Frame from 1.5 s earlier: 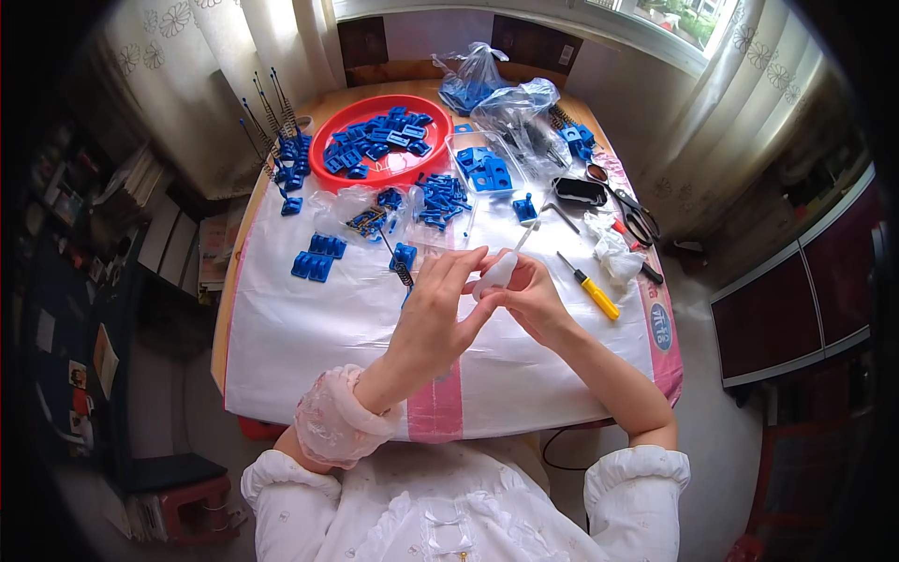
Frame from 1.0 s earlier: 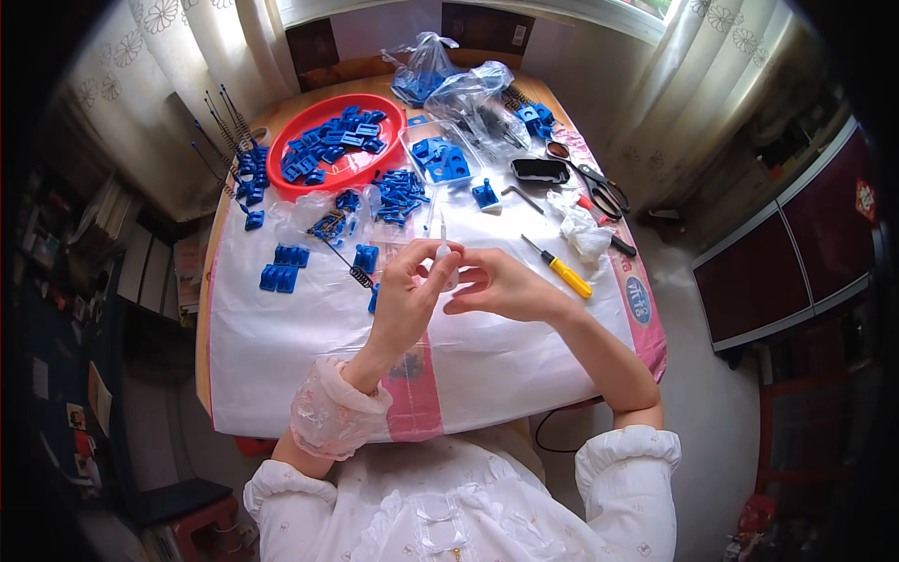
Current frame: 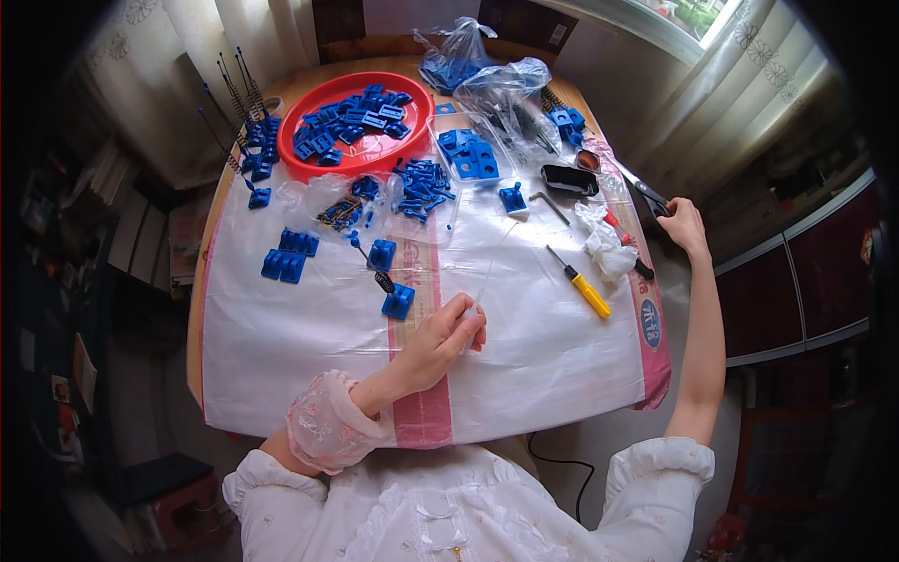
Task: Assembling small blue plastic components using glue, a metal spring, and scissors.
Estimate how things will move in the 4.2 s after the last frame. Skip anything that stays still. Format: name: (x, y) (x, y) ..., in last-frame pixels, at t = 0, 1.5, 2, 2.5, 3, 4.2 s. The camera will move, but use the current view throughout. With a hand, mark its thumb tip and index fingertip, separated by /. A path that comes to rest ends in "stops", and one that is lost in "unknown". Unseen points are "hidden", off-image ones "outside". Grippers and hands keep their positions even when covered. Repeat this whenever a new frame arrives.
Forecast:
black-handled scissors: (648, 195) (538, 278) stops
left hand: (480, 316)/(484, 326) (489, 332)/(491, 337) stops
right hand: (660, 217)/(669, 207) (530, 325)/(565, 307) (527, 321)/(562, 309) (530, 320)/(566, 310) (532, 320)/(562, 305) (528, 318)/(564, 314)

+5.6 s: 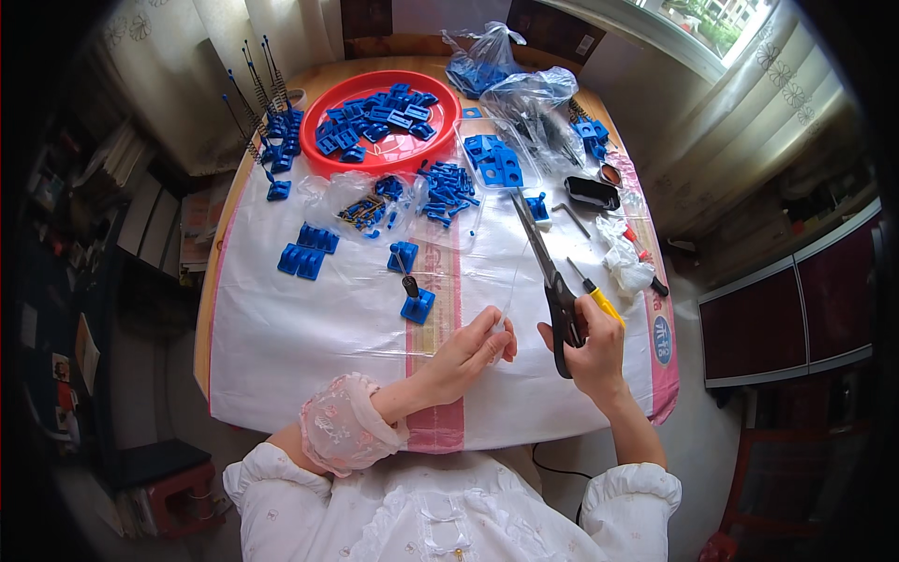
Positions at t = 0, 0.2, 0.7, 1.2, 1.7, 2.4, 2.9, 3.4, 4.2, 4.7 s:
small white glue bottle: (497, 339) (497, 339) (499, 339) (492, 339) (494, 336) (519, 357) (616, 295) (573, 257) (551, 275) (542, 279)
black-handled scissors: (555, 284) (585, 276) (674, 238) (647, 225) stops
left hand: (509, 333)/(508, 341) (509, 332)/(508, 340) (509, 334)/(507, 343) (502, 334)/(504, 341) (503, 332)/(510, 335) (523, 365)/(540, 350) (405, 329)/(404, 323) (414, 305)/(417, 290) (409, 296)/(409, 286) (413, 297)/(411, 286)
right hand: (537, 326)/(573, 324) (563, 317)/(594, 319) (674, 262)/(685, 266) (650, 243)/(665, 245) (626, 247)/(625, 237) (544, 345)/(521, 357) (631, 286)/(614, 295) (583, 243)/(575, 259) (561, 263)/(543, 265) (550, 267)/(535, 270)

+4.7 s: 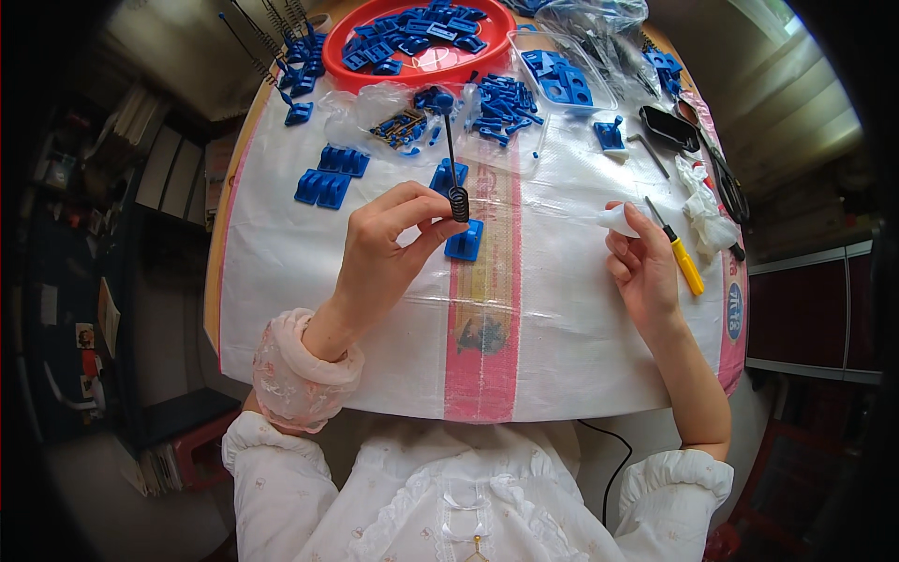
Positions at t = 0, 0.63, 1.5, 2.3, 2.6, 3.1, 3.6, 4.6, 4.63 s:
small white glue bottle: (620, 219) (615, 220) (652, 206) (632, 223) (627, 208) (618, 193) (616, 200) stops
black spring with blue-tipped rod: (457, 190) (456, 189) (445, 183) (426, 179) (418, 179) (416, 182) (412, 178) (419, 178) (419, 181)
crumpled white tissue: (712, 226) (712, 226) (712, 226) (712, 226) (712, 226) (712, 226) (712, 227) (476, 226) (474, 226)
left hand: (460, 230)/(458, 215) (459, 228)/(457, 214) (450, 221)/(444, 209) (437, 218)/(432, 206) (433, 216)/(427, 204) (424, 215)/(423, 203) (420, 213)/(415, 202) (430, 218)/(427, 208) (431, 218)/(427, 208)
right hand: (630, 205)/(609, 208) (625, 204)/(604, 209) (664, 197)/(646, 200) (642, 221)/(632, 199) (613, 217)/(623, 179) (597, 208)/(608, 169) (697, 234)/(709, 206) (476, 216)/(479, 201) (475, 217)/(477, 203)

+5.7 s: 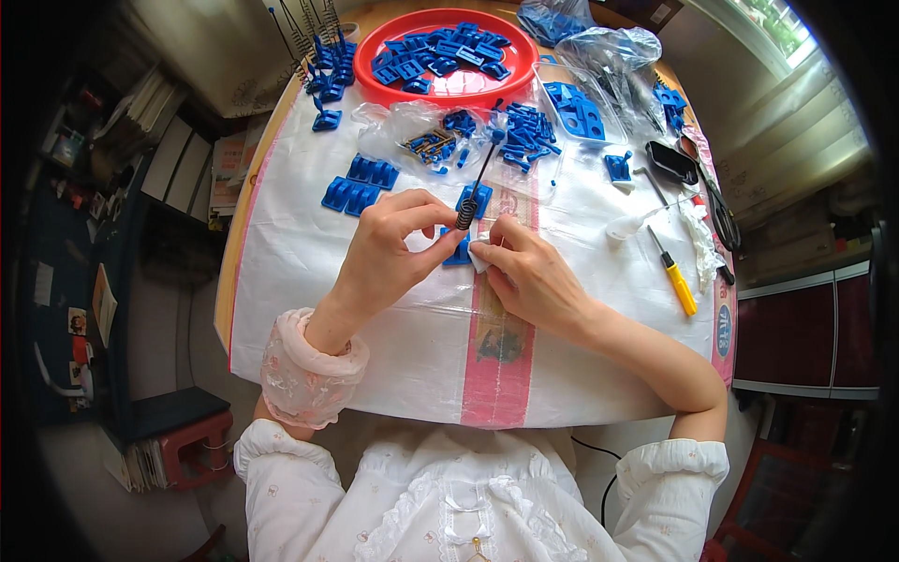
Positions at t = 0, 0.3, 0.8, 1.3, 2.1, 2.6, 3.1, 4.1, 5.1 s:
black spring with blue-tipped rod: (471, 200) (470, 201) (487, 213) (471, 207) (471, 225) (472, 228) (478, 232) (489, 232) (448, 207)
crumpled white tissue: (479, 256) (487, 252) (476, 258) (479, 257) (483, 262) (490, 268) (497, 275) (501, 274) (519, 231)
left hand: (459, 236)/(454, 226) (458, 236)/(454, 225) (460, 240)/(457, 231) (461, 248)/(457, 237) (457, 252)/(456, 243) (466, 256)/(465, 247) (468, 260)/(469, 253) (460, 255)/(457, 248) (448, 235)/(444, 229)
right hand: (494, 270)/(479, 250) (497, 266)/(482, 251) (492, 276)/(480, 254) (500, 283)/(479, 256) (498, 284)/(487, 273) (499, 266)/(496, 254) (494, 280)/(499, 265) (498, 284)/(506, 270) (522, 252)/(526, 242)

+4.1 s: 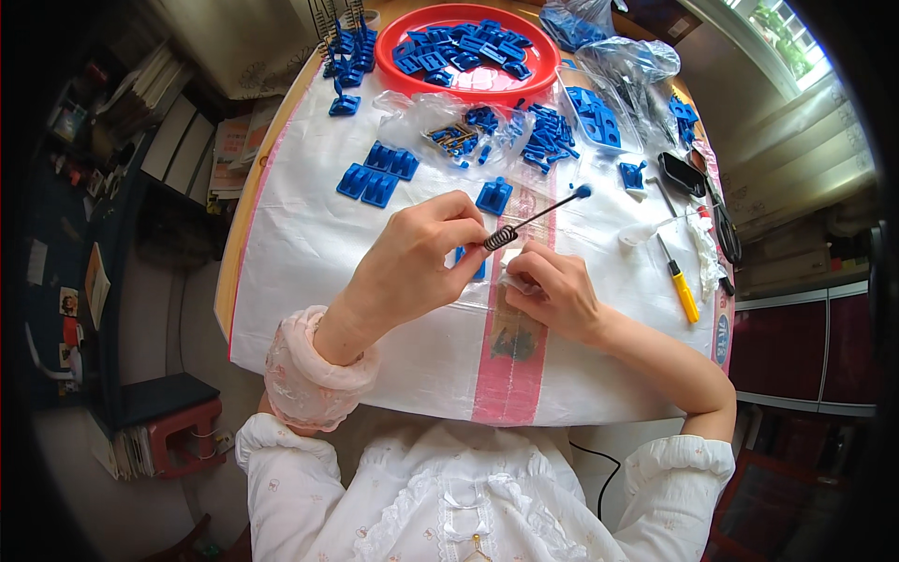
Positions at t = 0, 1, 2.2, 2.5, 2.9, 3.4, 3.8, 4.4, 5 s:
black spring with blue-tipped rod: (513, 230) (474, 202) (494, 218) (501, 227) (501, 225) (504, 230) (500, 226) stops
crumpled white tissue: (517, 273) (537, 230) (516, 257) (514, 271) (539, 268) (507, 287) (511, 270) (647, 304) (710, 275)
left hand: (482, 251)/(480, 243) (471, 231)/(469, 224) (484, 246)/(485, 239) (486, 251)/(487, 243) (487, 250)/(488, 242) (487, 254)/(487, 249) (486, 252)/(488, 246) (492, 255)/(493, 248) (494, 256)/(494, 249)
right hand: (512, 282)/(522, 269) (537, 251)/(541, 242) (525, 267)/(519, 254) (525, 291)/(519, 279) (544, 277)/(535, 267) (523, 297)/(504, 288) (526, 287)/(517, 280) (656, 318)/(656, 313) (713, 283)/(713, 275)

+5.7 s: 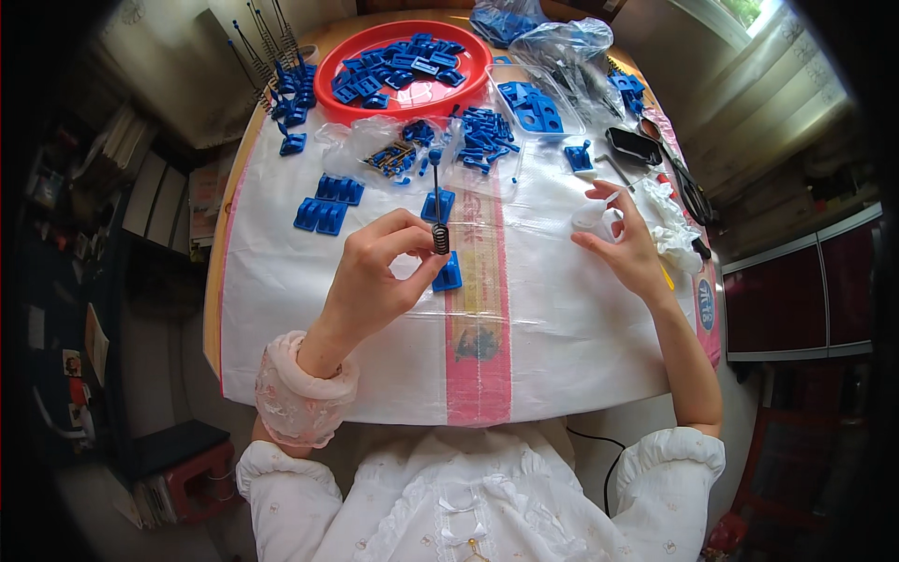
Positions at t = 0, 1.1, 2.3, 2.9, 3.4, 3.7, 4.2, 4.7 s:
small white glue bottle: (590, 218) (586, 230) (577, 246) (586, 245) (577, 250) (580, 249) (570, 257) (568, 254)
black spring with blue-tipped rod: (440, 225) (425, 209) (391, 177) (428, 201) stops
left hand: (441, 257)/(437, 249) (435, 247)/(427, 242) (409, 222)/(400, 219) (427, 237)/(424, 231) stops
right hand: (576, 239)/(593, 189) (575, 238)/(586, 231) (582, 236)/(569, 231) (588, 236)/(578, 233) (579, 238)/(568, 235) (583, 237)/(572, 234) (569, 247)/(561, 246) (567, 244)/(559, 243)

